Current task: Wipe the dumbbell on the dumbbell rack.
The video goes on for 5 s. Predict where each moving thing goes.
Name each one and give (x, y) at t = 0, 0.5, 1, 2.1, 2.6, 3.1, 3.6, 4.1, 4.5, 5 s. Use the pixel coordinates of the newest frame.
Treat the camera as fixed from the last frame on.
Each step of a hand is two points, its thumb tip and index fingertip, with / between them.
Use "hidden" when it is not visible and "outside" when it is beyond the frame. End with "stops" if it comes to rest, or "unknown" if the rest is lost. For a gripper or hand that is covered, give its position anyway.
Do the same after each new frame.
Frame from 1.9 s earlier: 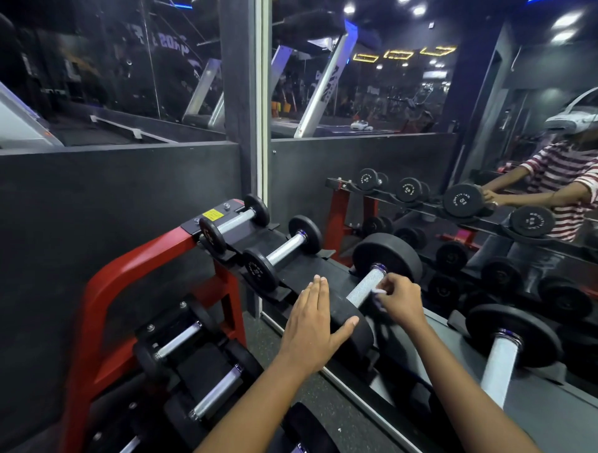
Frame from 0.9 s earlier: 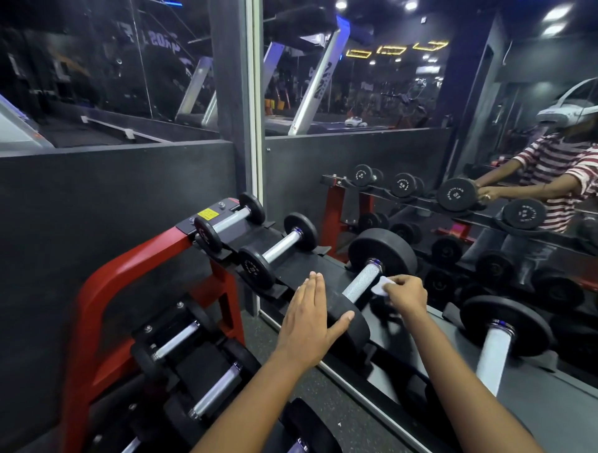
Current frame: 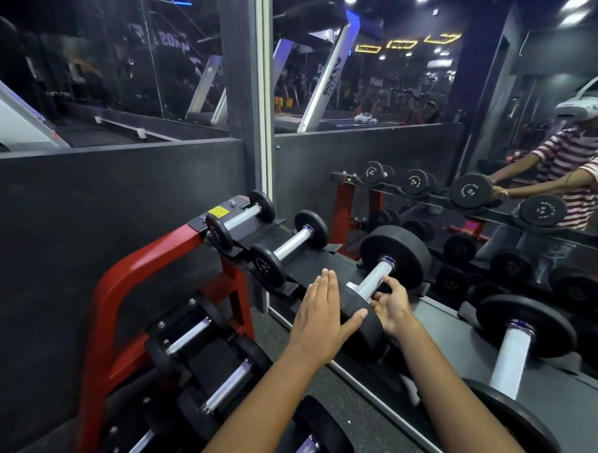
small white wipe: (354, 288) (374, 302) (382, 302) outside (510, 390) (522, 339) (516, 386) (500, 350) (510, 386) (531, 409)
left hand: (366, 311)/(332, 267) (361, 312)/(331, 270) (336, 335)/(322, 293) outside/(476, 394) (557, 431)/(468, 356) (560, 436)/(469, 354) (557, 434)/(469, 355) (580, 449)/(471, 357) (568, 442)/(471, 357) (562, 436)/(473, 357)
right hand: (378, 276)/(356, 291) (370, 310)/(371, 306) (385, 309)/(380, 303) outside (532, 404)/(506, 396) (541, 351)/(514, 341) (513, 390)/(487, 386) (506, 343)/(491, 343) (519, 389)/(487, 383) (534, 414)/(532, 415)

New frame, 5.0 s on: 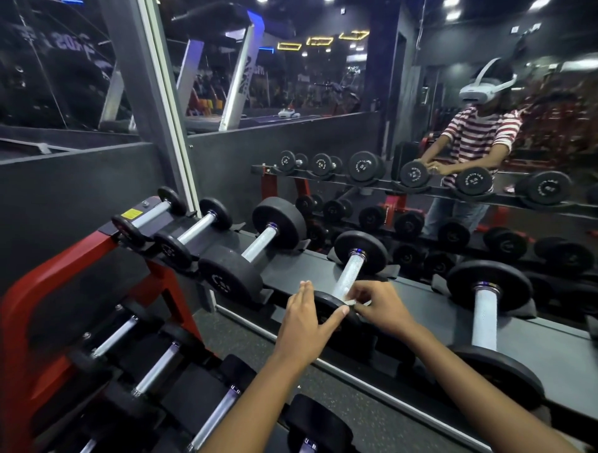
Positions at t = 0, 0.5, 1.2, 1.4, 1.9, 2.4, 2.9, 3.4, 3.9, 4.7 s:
small white wipe: (350, 302) (368, 267) (363, 278) (352, 274) (350, 301) (368, 290) (374, 333) outside outside (499, 349)
left hand: (347, 305)/(308, 275) (351, 306)/(312, 275) (347, 307)/(312, 273) (346, 306)/(310, 272) (346, 306)/(308, 273) (323, 314)/(301, 282) (292, 379)/(272, 332) outside/(284, 415) outside/(444, 377) (552, 375)/(480, 325)
right hand: (353, 305)/(351, 305) (367, 274)/(366, 271) (367, 278)/(365, 273) (357, 267)/(344, 268) (344, 278)/(334, 293) (367, 297)/(365, 292) (379, 346)/(364, 336) outside outside (515, 358)/(491, 354)

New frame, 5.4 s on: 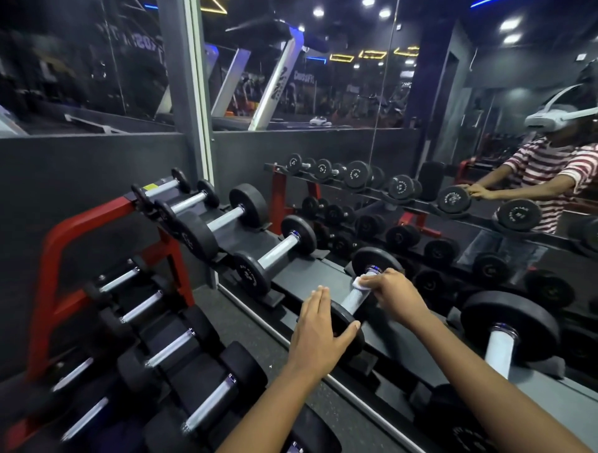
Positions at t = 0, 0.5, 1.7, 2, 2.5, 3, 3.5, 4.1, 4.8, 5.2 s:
small white wipe: (363, 282) hidden (357, 317) (374, 291) (365, 306) (376, 294) (345, 297) (364, 309) (345, 396) outside
left hand: (359, 317)/(325, 278) (362, 322)/(325, 278) (359, 320)/(325, 278) (360, 321)/(324, 277) (359, 320)/(324, 278) (360, 321)/(324, 279) (361, 321)/(325, 279) (336, 330)/(312, 288) (244, 409)/(242, 354) outside/(246, 381)
right hand: (371, 289)/(354, 283) (347, 301)/(334, 303) (358, 322)/(354, 320) (375, 292)/(370, 290) (364, 305)/(366, 306) (376, 297)/(376, 296) (368, 288)/(347, 298) (356, 310)/(363, 318) (353, 404)/(344, 418) outside

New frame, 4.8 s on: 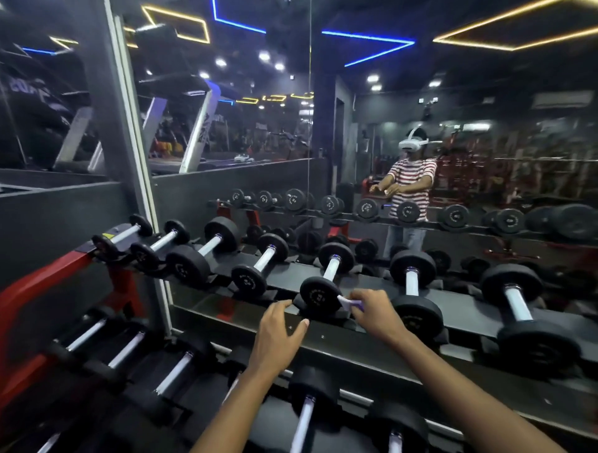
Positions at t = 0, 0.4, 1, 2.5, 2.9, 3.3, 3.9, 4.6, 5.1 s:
small white wipe: (349, 303) (381, 313) (443, 286) (418, 299) (412, 291) (407, 284) (425, 298) (422, 286) (427, 299)
left hand: (307, 317)/(293, 298) (323, 324)/(307, 300) (399, 307)/(380, 291) (439, 301)/(402, 282) stops
right hand: (354, 305)/(352, 312) (387, 316)/(387, 324) (449, 290)/(441, 290) (418, 299)/(408, 301) (411, 291)/(399, 299) (407, 278)/(401, 284) (423, 300)/(420, 302) (421, 290)/(422, 290) (425, 294)/(432, 297)

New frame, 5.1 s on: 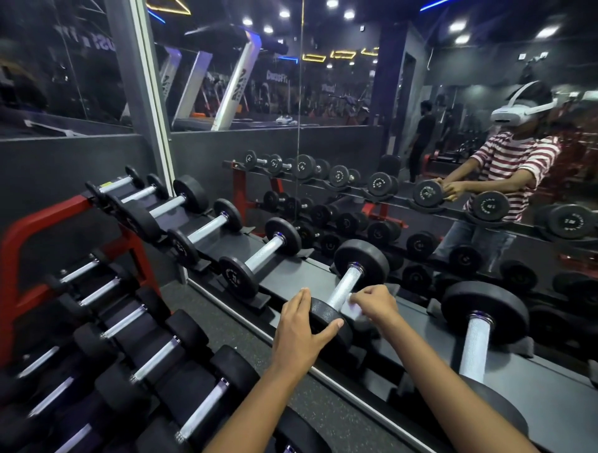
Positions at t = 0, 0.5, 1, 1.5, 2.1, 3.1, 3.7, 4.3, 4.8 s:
small white wipe: (351, 307) (334, 285) (348, 296) (370, 312) (399, 358) outside (521, 366) (470, 371) (480, 336)
left hand: (342, 317)/(306, 280) (343, 318)/(307, 282) (339, 316)/(306, 280) (318, 333)/(304, 310) (287, 376)/(279, 340) (462, 442)/(429, 392) (512, 424)/(465, 374) (518, 415)/(448, 353) (527, 420)/(441, 352)
right hand: (353, 299)/(357, 306) (349, 276)/(335, 285) (335, 305)/(343, 315) (377, 319)/(362, 311) (407, 365)/(392, 366) outside (530, 375)/(505, 364) (490, 378)/(472, 380) (489, 342)/(469, 335)

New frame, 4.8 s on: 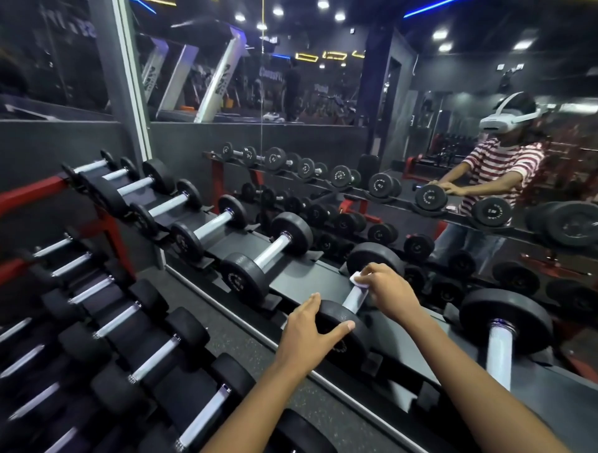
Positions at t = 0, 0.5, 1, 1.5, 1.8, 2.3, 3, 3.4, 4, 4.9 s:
small white wipe: (360, 280) (347, 298) (353, 305) (351, 302) (343, 300) (375, 284) (368, 286) (364, 287) (376, 300) (406, 334)
left hand: (355, 321)/(318, 285) (355, 320)/(320, 289) (354, 319)/(319, 288) (353, 320)/(317, 288) (354, 320)/(317, 290) (355, 321)/(318, 294) (352, 321)/(317, 288) (352, 321)/(316, 287) (355, 321)/(320, 298) (346, 365)/(326, 320)
right hand: (364, 284)/(353, 281) (355, 309)/(340, 304) (356, 294)/(337, 296) (355, 294)/(340, 293) (358, 313)/(343, 310) (377, 288)/(372, 287) (363, 321)/(362, 318) (372, 282)/(364, 285) (361, 293)/(348, 309) (414, 348)/(406, 341)

